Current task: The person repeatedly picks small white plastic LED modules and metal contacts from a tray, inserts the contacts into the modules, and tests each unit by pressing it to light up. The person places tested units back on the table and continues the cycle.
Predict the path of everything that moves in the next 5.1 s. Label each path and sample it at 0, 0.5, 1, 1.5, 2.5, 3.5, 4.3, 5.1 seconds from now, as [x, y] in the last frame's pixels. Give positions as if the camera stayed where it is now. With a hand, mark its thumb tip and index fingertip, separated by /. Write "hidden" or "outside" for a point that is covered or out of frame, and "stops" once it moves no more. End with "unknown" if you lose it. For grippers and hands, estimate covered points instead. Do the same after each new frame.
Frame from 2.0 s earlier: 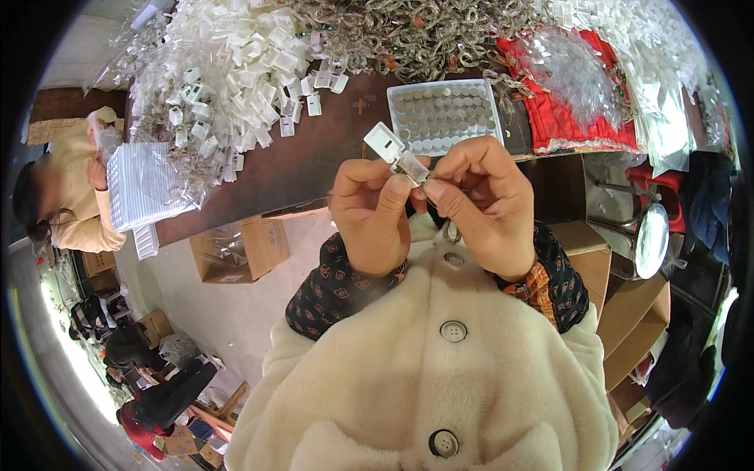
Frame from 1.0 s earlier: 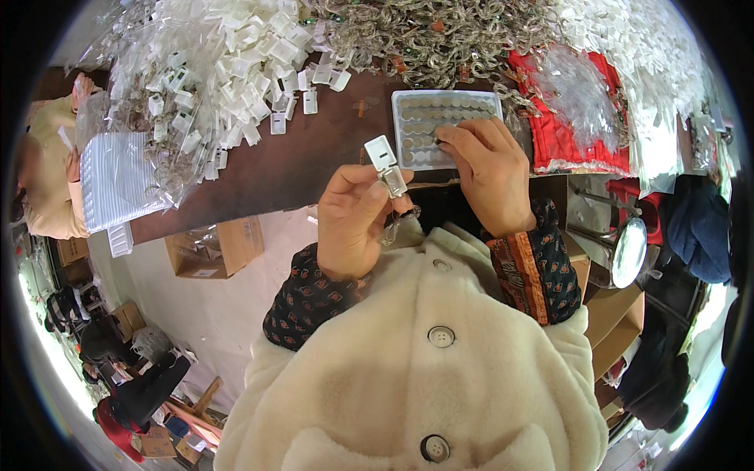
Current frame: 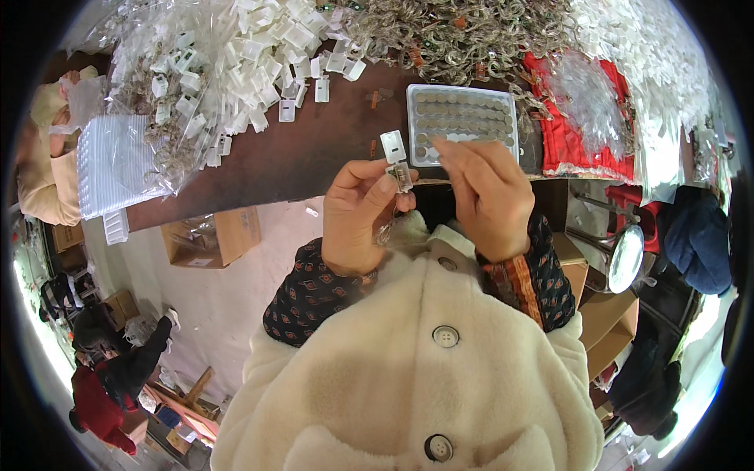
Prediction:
white hinged plastic battery case: [397, 160] [405, 158] [416, 159] [443, 198] [469, 191] [469, 204] [467, 169] [411, 198]
coiled LED wire string: [388, 226] [392, 223] [399, 230] [416, 246] [463, 240] [459, 237] hidden hidden
coiled LED wire string: hidden hidden hidden hidden hidden hidden [585, 108] [461, 196]
left hand: [382, 182]/[382, 164] [390, 182]/[391, 162] [392, 180]/[399, 164] [411, 191]/[431, 179] [451, 187]/[459, 191] [450, 199]/[454, 184] [471, 172]/[486, 151] [447, 208]/[448, 184]
right hand: [455, 166]/[442, 142] [433, 174]/[428, 161] [431, 205]/[432, 172] [448, 214]/[451, 193] [563, 166]/[569, 155] [481, 206]/[487, 195] [590, 121]/[592, 112] [470, 216]/[467, 199]

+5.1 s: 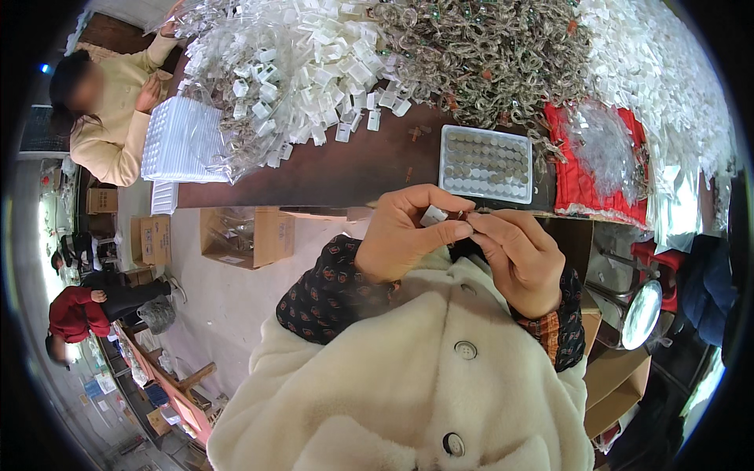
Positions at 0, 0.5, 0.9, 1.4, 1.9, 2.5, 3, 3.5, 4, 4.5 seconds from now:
white hinged plastic battery case: hidden [372, 118] [437, 213] [464, 231] [454, 203] [454, 195] [441, 187] [416, 188] [428, 181] [444, 187]
coiled LED wire string: [474, 215] [496, 213] [478, 218] [512, 213] [498, 227] [501, 233] [468, 247] [434, 231] [428, 234] [434, 247]
left hand: [462, 227]/[466, 207] [372, 128]/[355, 123] [417, 222]/[409, 216] [471, 238]/[477, 204] [464, 229]/[465, 199] [456, 226]/[442, 200] [433, 214]/[429, 198] [408, 201]/[408, 192] [414, 196]/[418, 184] [427, 206]/[430, 193]
right hand: [481, 234]/[477, 218] [492, 216]/[493, 203] [477, 222]/[481, 208] [506, 216]/[507, 198] [488, 226]/[489, 214] [475, 233]/[479, 209] [466, 223]/[484, 220] [489, 198]/[488, 185] [465, 179]/[462, 168] [459, 209]/[449, 193]

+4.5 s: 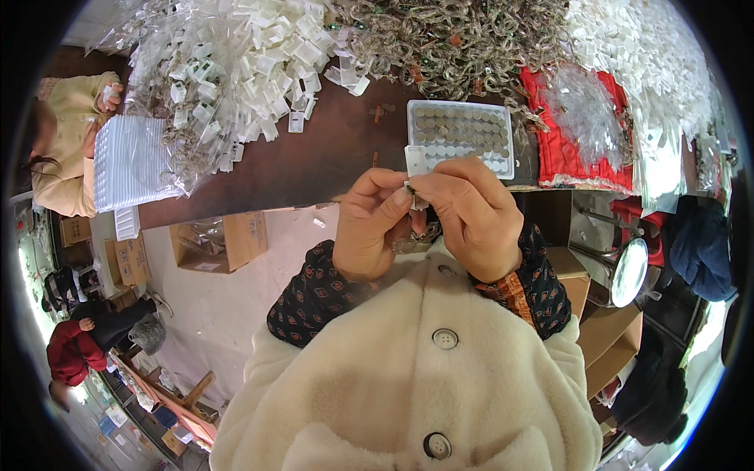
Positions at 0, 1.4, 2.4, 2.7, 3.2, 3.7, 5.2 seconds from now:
white hinged plastic battery case: [416, 172] [431, 175] [448, 197] [449, 194] [468, 196] [480, 209] [433, 183]
coiled LED wire string: [412, 240] [419, 241] [438, 243] [432, 251] [467, 241] [473, 251] hidden
left hand: [399, 196]/[401, 180] [411, 188]/[416, 179] [423, 192]/[442, 179] [416, 185]/[448, 180] [452, 195]/[460, 185] [462, 203]/[465, 197] [465, 188]/[463, 161]
right hand: [436, 195]/[424, 180] [450, 193]/[450, 181] [459, 213]/[465, 203] [461, 230]/[468, 205] [565, 149]/[568, 148] [497, 202]/[503, 195] [506, 177]/[507, 153]

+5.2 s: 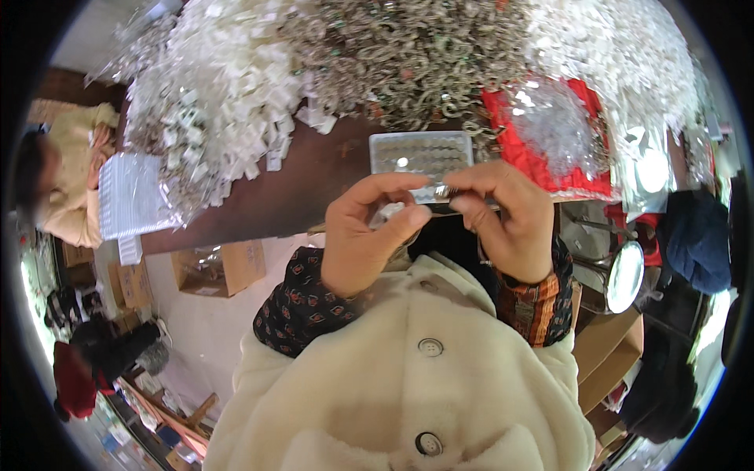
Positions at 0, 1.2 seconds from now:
left hand: [418, 216]/[417, 190] [339, 135]/[330, 122]
right hand: [458, 201]/[455, 179] [433, 201]/[436, 190]

